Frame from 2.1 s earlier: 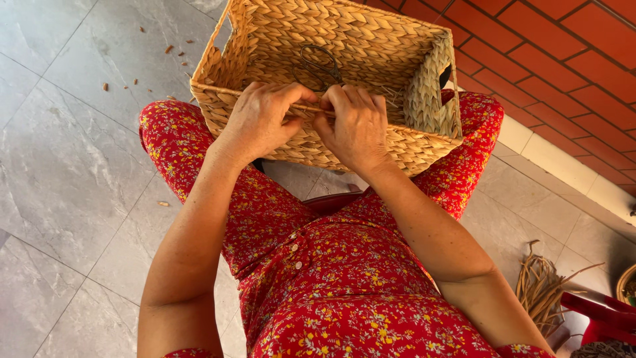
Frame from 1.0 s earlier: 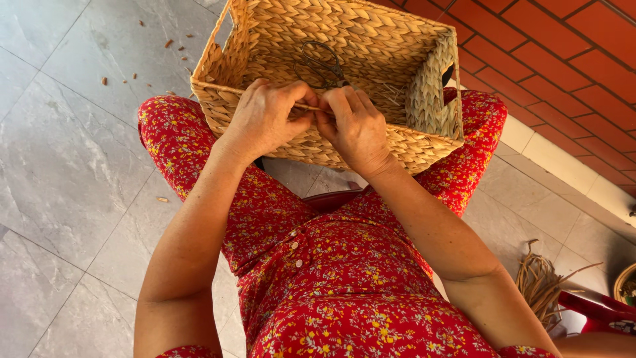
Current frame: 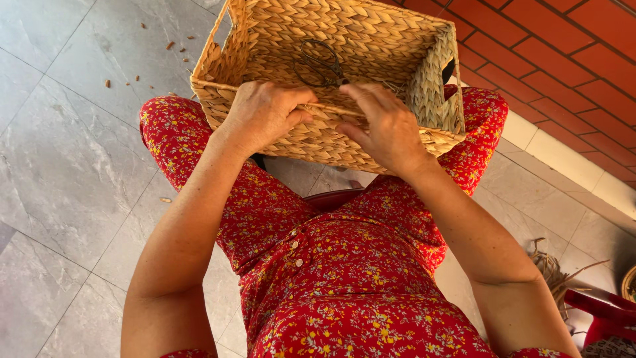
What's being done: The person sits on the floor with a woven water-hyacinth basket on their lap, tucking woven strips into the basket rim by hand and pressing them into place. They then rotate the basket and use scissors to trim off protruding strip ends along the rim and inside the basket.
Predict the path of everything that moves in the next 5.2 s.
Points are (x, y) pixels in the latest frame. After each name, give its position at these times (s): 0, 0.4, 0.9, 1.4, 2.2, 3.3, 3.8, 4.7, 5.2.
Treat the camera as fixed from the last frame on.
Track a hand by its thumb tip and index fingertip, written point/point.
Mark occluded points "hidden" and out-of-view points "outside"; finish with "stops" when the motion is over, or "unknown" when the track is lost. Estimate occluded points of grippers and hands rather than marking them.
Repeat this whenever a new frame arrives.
rectangular woven water-hyacinth basket: (328, 80) (331, 80) (320, 87) (311, 87) (327, 94) (336, 130) (342, 135) (345, 94) (337, 113)
left hand: (314, 118)/(312, 104) (317, 119)/(312, 102) (384, 161)/(375, 128) (385, 153)/(371, 135) (274, 75)/(234, 89) (204, 71)/(212, 65) (216, 135)/(228, 151) (230, 128)/(200, 80) (227, 122)/(234, 110)
right hand: (335, 128)/(340, 99) (333, 128)/(343, 116) (406, 161)/(413, 137) (400, 153)/(402, 137) (435, 139)/(443, 117) (394, 150)/(408, 122) (333, 193)/(349, 170) (466, 142)/(481, 111) (392, 107)/(397, 82)

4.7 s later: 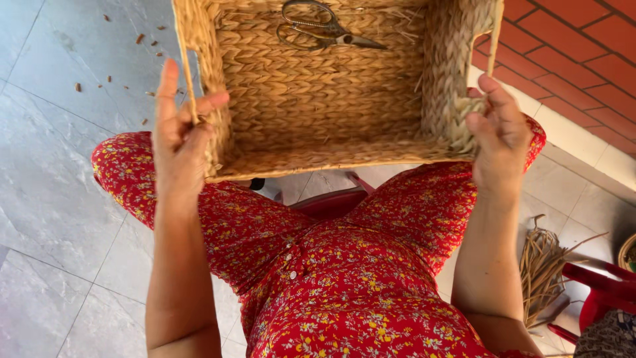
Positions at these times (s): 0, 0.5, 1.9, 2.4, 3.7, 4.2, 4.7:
rectangular woven water-hyacinth basket: (333, 75) (325, 94) (271, 97) (254, 89) (288, 37) (395, 68) (354, 75)
metal scissors: (332, 34) (332, 34) (488, 123) (507, 140) (488, 161) (445, 156) (500, 188)
left hand: (209, 122)/(168, 69) (205, 114)/(213, 98) (171, 131)/(163, 106) (150, 115)/(138, 83) (202, 76)/(196, 49) unknown
right hand: (465, 121)/(482, 85) (385, 84)/(390, 55) (451, 145)/(487, 93) (420, 134)/(431, 86) (383, 132)/(395, 89) (367, 116)/(389, 71) (399, 137)/(408, 103)

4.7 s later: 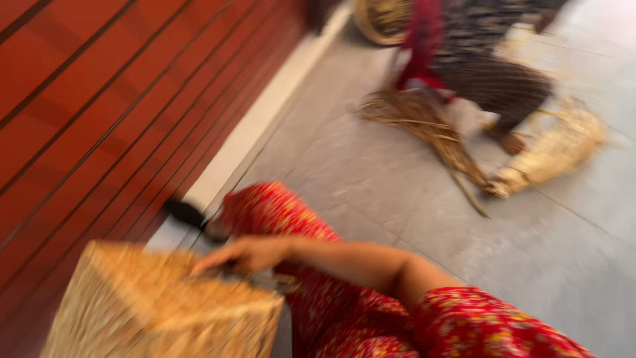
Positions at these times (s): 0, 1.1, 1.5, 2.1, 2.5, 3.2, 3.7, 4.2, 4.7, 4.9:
rectangular woven water-hyacinth basket: (164, 308) (194, 297) (192, 318) outside outside outside outside outside outside outside
metal scissors: (248, 278) (268, 225) (275, 205) (252, 206) (222, 224) (201, 232) (204, 238) (238, 237) (328, 315) (325, 308)
left hand: (138, 333)/(134, 314) outside outside outside outside outside outside outside (132, 354)/outside outside
right hand: (230, 272)/(194, 274) (231, 211)/(211, 208) (213, 211)/(195, 216) (200, 212)/(191, 223) (171, 232)/(156, 233) (171, 251)/(153, 250) (176, 257)/(162, 257) (216, 250)/(192, 245) (309, 323)/(293, 329) (322, 325)/(302, 332)

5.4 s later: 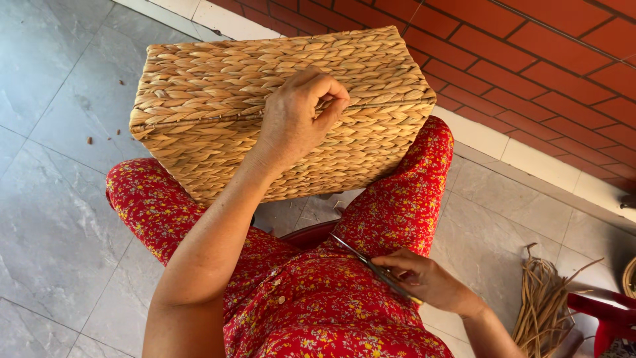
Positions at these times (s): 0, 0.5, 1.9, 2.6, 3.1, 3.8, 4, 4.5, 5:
rectangular woven water-hyacinth basket: (283, 114) (281, 113) (317, 107) (310, 125) (305, 112) (308, 102) (302, 95) (299, 108) (310, 128)
metal scissors: (378, 271) (400, 174) (444, 147) (437, 129) (432, 111) (452, 113) (450, 120) (452, 118) (455, 148)
left hand: (344, 99)/(338, 102) (344, 99)/(338, 103) (147, 143)/(140, 127) (191, 135)/(190, 107) (182, 113)/(189, 100) (130, 131)/(167, 93) (110, 129)/(156, 94) (116, 129)/(152, 101) (122, 143)/(147, 110)
right hand: (391, 285)/(372, 260) (394, 212)/(407, 165) (432, 129)/(436, 116) (440, 127)/(439, 125) (434, 123)/(427, 109) (454, 124)/(446, 103) (449, 127)/(440, 108) (448, 133)/(435, 114) (446, 150)/(437, 121)

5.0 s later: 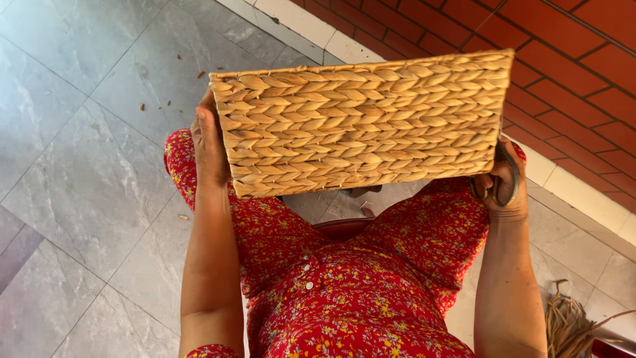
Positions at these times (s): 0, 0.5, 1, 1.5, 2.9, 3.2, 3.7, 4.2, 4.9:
rectangular woven water-hyacinth basket: (363, 124) (367, 136) (362, 138) (362, 144) (351, 162) (353, 161) (350, 155) stops
metal scissors: (500, 167) (493, 197) (498, 220) (510, 197) (543, 249) (421, 233) (355, 203) stops
left hand: (199, 110)/(220, 85) (226, 100)/(236, 111) (239, 148)/(235, 102) (241, 197)/(212, 137) (238, 210)/(207, 181) (239, 209)/(209, 180) (240, 212)/(214, 182) stops
right hand: (490, 168)/(486, 137) (481, 190)/(486, 164) (477, 210)/(481, 186) (496, 212)/(505, 184) (532, 245)/(552, 221) (423, 253)/(426, 219) (367, 220)/(343, 191) (362, 217)/(337, 192) (358, 219)/(336, 194)

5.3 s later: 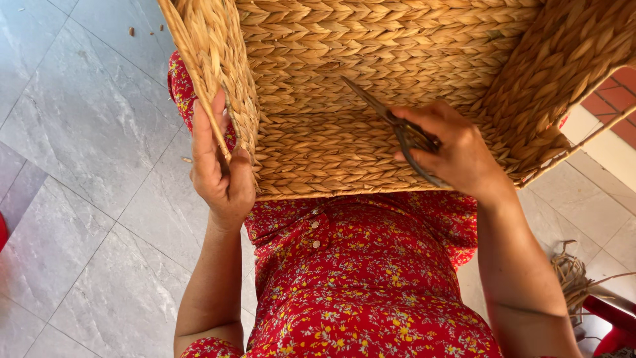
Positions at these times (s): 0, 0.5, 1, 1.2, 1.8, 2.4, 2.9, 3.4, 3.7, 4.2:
rectangular woven water-hyacinth basket: (378, 85) (384, 82) (386, 77) (385, 75) (380, 73) (374, 71) (338, 70) (340, 70) (344, 63) (347, 68)
metal scissors: (397, 127) (411, 168) (411, 168) (409, 166) (409, 171) (502, 142) (515, 154) (511, 148) (507, 131) (505, 128)
left hand: (236, 147)/(194, 103) (233, 142)/(191, 97) (233, 142)/(192, 100) (231, 136)/(154, 93) unknown
right hand: (396, 157)/(397, 110) (407, 194)/(412, 148) (407, 193)/(413, 146) (409, 193)/(412, 147) (417, 199)/(409, 151) (503, 157)/(496, 125) (540, 166)/(510, 138) (525, 150)/(506, 132) (516, 131)/(500, 117) (500, 130)/(500, 111)

